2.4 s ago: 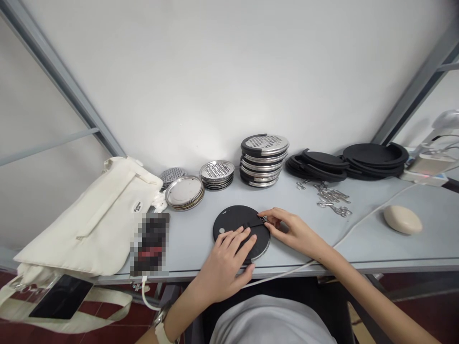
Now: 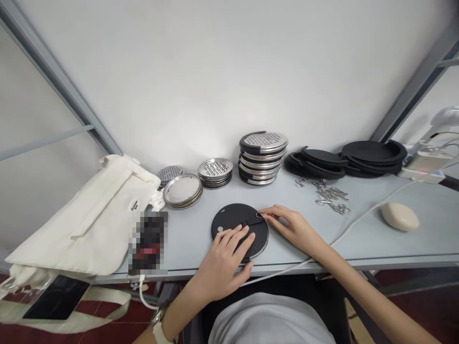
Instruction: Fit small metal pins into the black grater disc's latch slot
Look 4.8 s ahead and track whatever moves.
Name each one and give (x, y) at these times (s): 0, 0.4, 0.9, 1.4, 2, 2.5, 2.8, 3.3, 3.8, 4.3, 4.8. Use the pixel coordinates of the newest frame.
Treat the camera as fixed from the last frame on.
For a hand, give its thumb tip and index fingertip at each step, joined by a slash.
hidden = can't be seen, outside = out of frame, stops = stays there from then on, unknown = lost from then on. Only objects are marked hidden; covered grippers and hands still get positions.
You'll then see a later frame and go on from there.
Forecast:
right hand: (266, 217)/(257, 215) (266, 219)/(256, 214) (265, 219)/(257, 214) (266, 219)/(258, 215) (267, 217)/(261, 212) (265, 220)/(258, 215) (265, 220)/(258, 216) (266, 220)/(260, 217) (267, 217)/(262, 215) (268, 217)/(267, 219) (270, 212)/(261, 207)

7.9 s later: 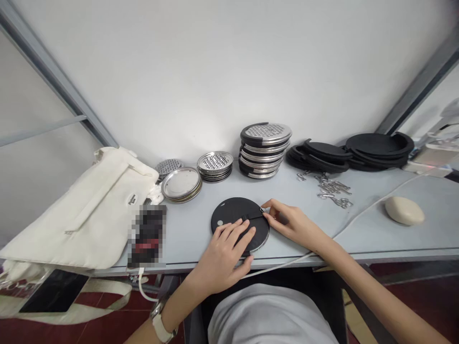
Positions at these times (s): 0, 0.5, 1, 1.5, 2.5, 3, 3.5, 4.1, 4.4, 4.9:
right hand: (265, 216)/(264, 214) (266, 216)/(265, 213) (267, 212)/(264, 209) (267, 209)/(266, 207) (266, 215)/(259, 210) (266, 215)/(259, 211) (266, 215)/(259, 210) (268, 213)/(260, 215) (271, 210)/(259, 202) (271, 210)/(266, 213)

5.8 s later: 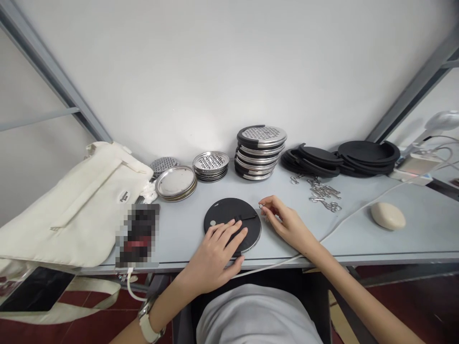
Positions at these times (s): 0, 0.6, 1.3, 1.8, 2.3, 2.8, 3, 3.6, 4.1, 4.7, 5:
right hand: (265, 209)/(261, 208) (260, 212)/(249, 210) (260, 214)/(248, 208) (261, 215)/(247, 211) (263, 213)/(252, 208) (263, 212)/(262, 213) (264, 210)/(263, 213) (261, 212)/(258, 214) (260, 213)/(251, 209) stops

